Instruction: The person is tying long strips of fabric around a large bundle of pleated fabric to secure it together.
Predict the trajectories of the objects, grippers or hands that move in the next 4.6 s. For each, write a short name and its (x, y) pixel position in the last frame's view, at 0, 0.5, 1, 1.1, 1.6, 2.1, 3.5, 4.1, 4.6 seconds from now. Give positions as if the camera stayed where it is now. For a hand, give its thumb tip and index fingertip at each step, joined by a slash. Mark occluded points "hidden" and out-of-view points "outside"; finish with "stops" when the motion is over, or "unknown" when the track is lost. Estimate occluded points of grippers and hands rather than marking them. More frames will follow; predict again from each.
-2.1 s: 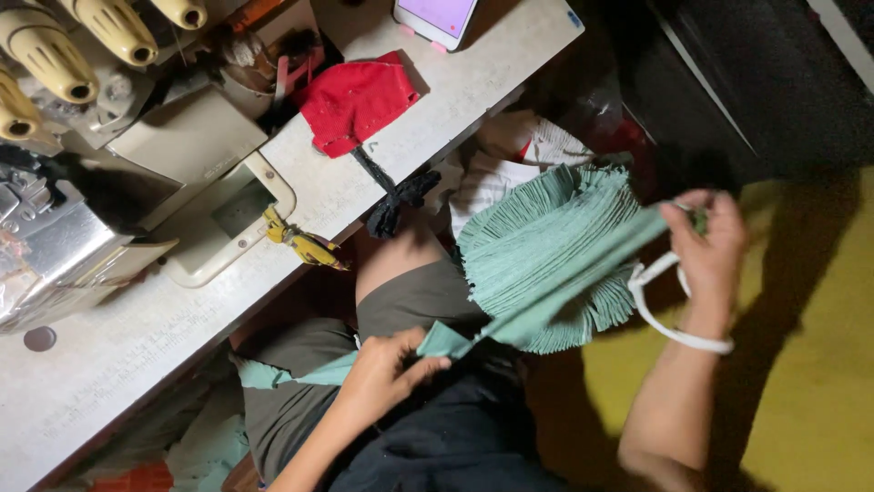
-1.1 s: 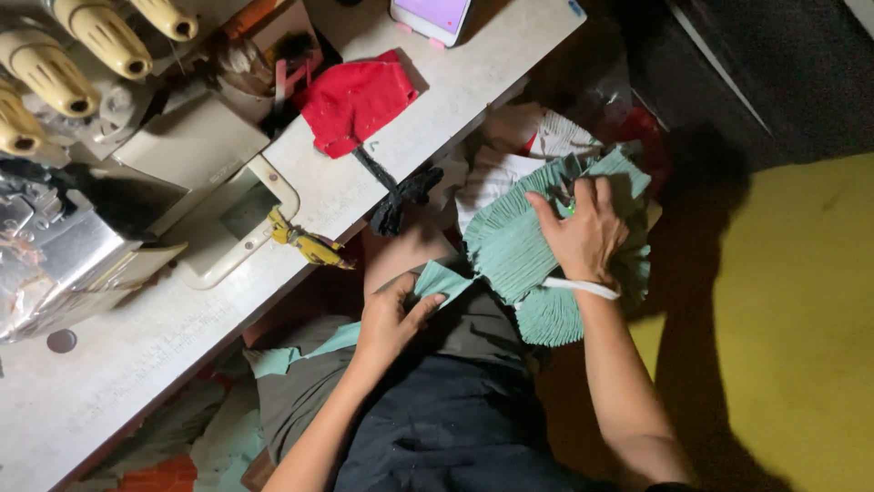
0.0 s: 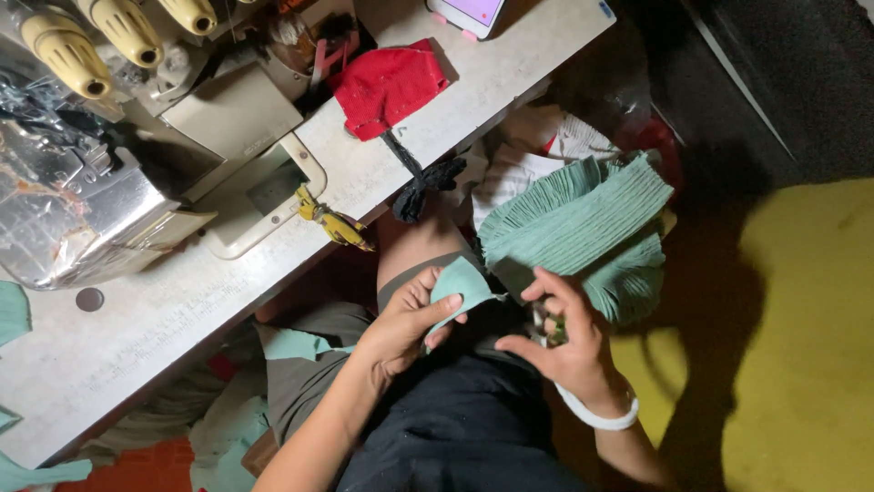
green-handled thread snips: (549, 325) (807, 313) (693, 179) (687, 178) (548, 289) (541, 303) (841, 288) (691, 184) (697, 189)
mint green pleated fabric strip: (457, 288) (586, 318) (588, 233) (583, 232) (576, 228) (576, 228) (576, 228) hidden hidden
mint green pleated fabric strip: hidden (295, 339) (443, 312) (442, 301) (448, 298) (450, 312) (654, 310) (586, 235) (577, 228)
mint green pleated fabric strip: hidden hidden hidden hidden hidden hidden (432, 382) (455, 336) (459, 326)
left hand: (465, 299)/(461, 286) (405, 364)/(420, 357) (440, 321)/(419, 340) (437, 311)/(414, 329) (452, 310)/(431, 332) (455, 326)/(440, 347) (441, 403)/(434, 388) (458, 319)/(454, 325) (460, 302)/(455, 308)
right hand: (496, 337)/(541, 268) (749, 296)/(751, 287) (664, 167)/(679, 179) (659, 166)/(675, 177) (538, 305)/(545, 277) (503, 312)/(519, 268) (801, 260)/(811, 281) (655, 168)/(671, 172) (643, 188)/(711, 155)

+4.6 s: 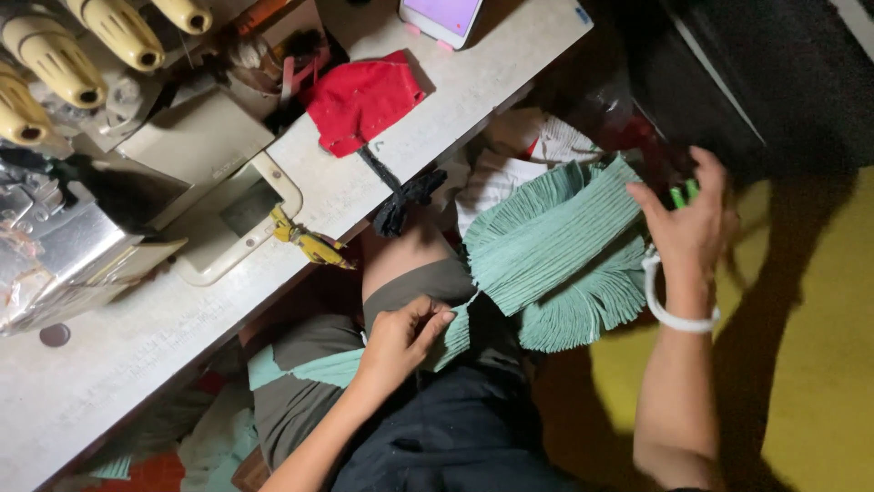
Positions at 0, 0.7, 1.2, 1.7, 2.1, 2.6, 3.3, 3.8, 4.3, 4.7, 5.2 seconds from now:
green-handled thread snips: (683, 193) (525, 332) (610, 250) (681, 181) (655, 229) (495, 304) (782, 243) (688, 194) (487, 305) (494, 306) (533, 345)
mint green pleated fabric strip: (449, 339) (465, 339) (657, 349) (570, 240) (564, 240) (564, 240) (564, 240) hidden hidden hidden hidden
mint green pleated fabric strip: hidden hidden (388, 420) (428, 348) (436, 351) (441, 362) (626, 286) (562, 240) stops
mint green pleated fabric strip: hidden hidden hidden hidden hidden hidden (415, 389) (430, 347) (438, 356) (443, 361) (478, 376)
left hand: (449, 315)/(445, 321) (460, 330)/(450, 341) (395, 432)/(389, 430) (425, 334)/(399, 354) (435, 331)/(410, 353) (443, 342)/(422, 365) (411, 386)/(413, 387) (430, 334)/(417, 352) (437, 343)/(442, 348) (442, 348)/(448, 349) (469, 370)/(493, 357)
right hand: (629, 193)/(696, 158) (492, 347)/(500, 300) (842, 318)/(837, 302) (647, 170)/(653, 175) (626, 228)/(654, 200) (498, 313)/(499, 295) (736, 220)/(756, 244) (648, 178)/(693, 160) (488, 318)/(495, 297) (495, 319)/(504, 298) (488, 372)/(470, 337)

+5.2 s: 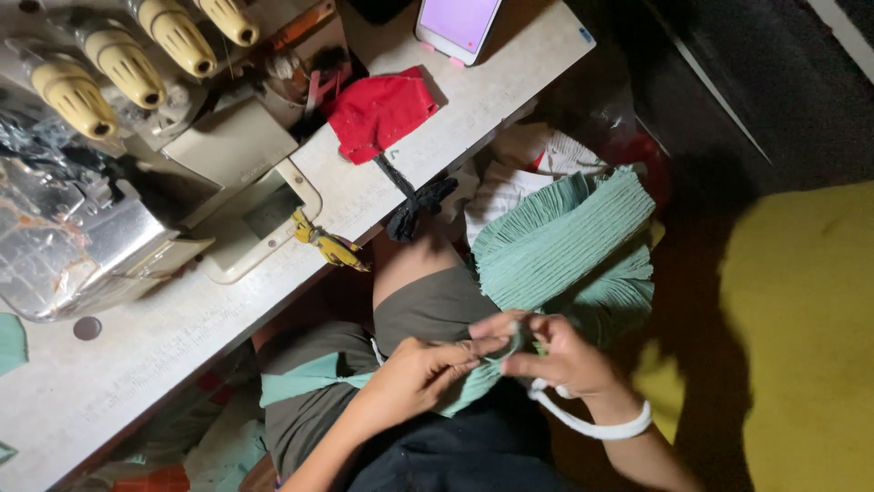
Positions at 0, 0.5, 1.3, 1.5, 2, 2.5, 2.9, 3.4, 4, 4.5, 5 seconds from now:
green-handled thread snips: (538, 343) (596, 274) (675, 182) (634, 239) (668, 278) (704, 319) (710, 198) (661, 224) (489, 313) (737, 341) (674, 184)
mint green pleated fabric strip: (485, 372) (616, 259) (574, 244) (569, 242) (569, 242) (569, 242) hidden hidden hidden hidden hidden
mint green pleated fabric strip: hidden (429, 365) (441, 347) (446, 349) (447, 359) (549, 359) (588, 256) (566, 247) (566, 247) (566, 247) hidden
mint green pleated fabric strip: hidden hidden hidden hidden hidden hidden (432, 374) (448, 347) (461, 343) (563, 350) (570, 249)
left hand: (476, 365)/(499, 354) (427, 359)/(423, 369) (443, 334)/(422, 349) (444, 332)/(423, 352) (449, 340)/(425, 360) (437, 394)/(451, 380) (446, 353)/(418, 370) (453, 330)/(430, 351) (459, 337)/(449, 347) (458, 389)/(454, 381) (446, 339)/(428, 360)
right hand: (494, 369)/(476, 335) (686, 205)/(704, 208) (632, 181)/(669, 163) (608, 246)/(624, 216) (506, 325)/(509, 307) (661, 314)/(666, 307) (668, 193)/(682, 193) (616, 221)/(668, 180) (493, 329)/(494, 309) (677, 340)/(682, 335) (637, 179)/(670, 195)

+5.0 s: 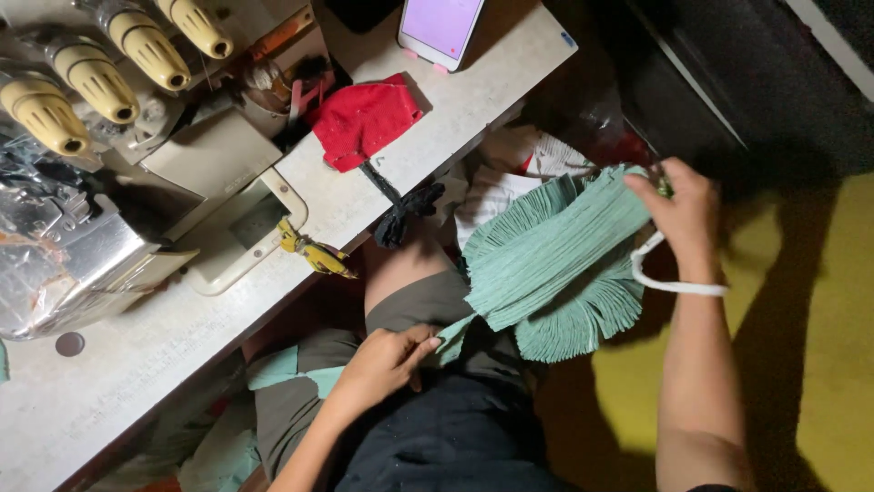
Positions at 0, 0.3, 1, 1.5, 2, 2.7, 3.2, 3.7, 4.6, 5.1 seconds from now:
green-handled thread snips: (661, 183) (643, 187) (516, 316) (523, 348) (781, 249) (663, 222) (486, 317) (679, 329) (657, 214) (491, 328)
mint green pleated fabric strip: (448, 342) (445, 355) (453, 346) (472, 354) (622, 306) (552, 249) (552, 249) (552, 249) hidden hidden
mint green pleated fabric strip: hidden hidden hidden hidden (418, 404) (445, 343) (442, 356) (531, 362) (551, 249) (551, 249)
left hand: (438, 343)/(420, 364) (431, 345)/(418, 372) (443, 334)/(425, 352) (460, 354)/(466, 355) (419, 406)/(427, 401) (438, 333)/(429, 345) (448, 340)/(443, 350) (444, 387)/(451, 380) (460, 336)/(444, 358) (463, 342)/(451, 364)
right hand: (625, 179)/(657, 194) (612, 180)/(645, 196) (516, 324)/(514, 302) (495, 381)/(497, 294) (730, 237)/(760, 235) (611, 214)/(672, 178) (489, 329)/(486, 310) (632, 333)/(634, 319) (611, 213)/(663, 175) (497, 340)/(493, 319)

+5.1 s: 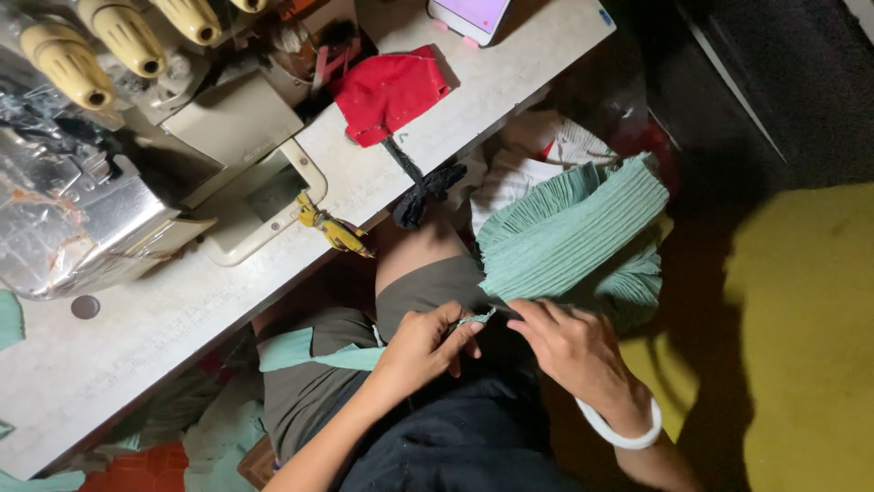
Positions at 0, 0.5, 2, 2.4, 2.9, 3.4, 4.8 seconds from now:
green-handled thread snips: (508, 312) (617, 332) (685, 225) (502, 307) (564, 350) (765, 213) (500, 302)
mint green pleated fabric strip: (471, 323) (534, 328) (574, 239) (574, 239) (574, 239) hidden hidden
mint green pleated fabric strip: hidden hidden (450, 332) (456, 342) (510, 376) (625, 257) (575, 238)
mint green pleated fabric strip: hidden hidden hidden hidden hidden (442, 375) (455, 357)
left hand: (480, 325)/(467, 345) (502, 362)/(507, 330) (440, 321)/(417, 340) (449, 333)/(428, 352) (497, 377)/(513, 362) (432, 369)/(421, 380) (452, 344)/(449, 353)
right hand: (514, 324)/(511, 303) (586, 319)/(582, 317) (640, 217)/(690, 189) (500, 319)/(512, 297) (520, 366)/(516, 357) (719, 193)/(738, 199) (506, 314)/(505, 296)

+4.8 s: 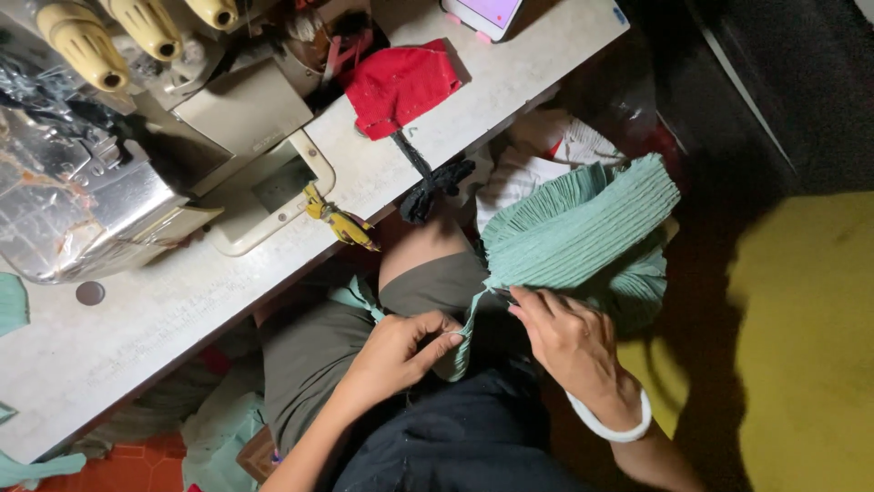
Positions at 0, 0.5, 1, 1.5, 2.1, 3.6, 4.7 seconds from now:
green-handled thread snips: (507, 295) (723, 333) (711, 188) (714, 219) (505, 300) (512, 313) (728, 202)
mint green pleated fabric strip: (460, 348) (564, 355) (593, 240) (584, 233) (584, 233) (584, 233) hidden
mint green pleated fabric strip: hidden hidden (457, 330) (455, 328) (463, 337) (463, 348) (600, 252)
left hand: (458, 336)/(454, 345) (446, 383)/(410, 386) (455, 330)/(441, 326) (454, 311)/(448, 323) (463, 320)/(456, 326) (462, 327)/(459, 339) (457, 346)/(449, 357)
right hand: (512, 307)/(511, 290) (680, 328)/(693, 311) (681, 175)/(688, 183) (668, 208)/(751, 174) (511, 310)/(509, 292) (516, 328)/(525, 306) (696, 186)/(705, 186)

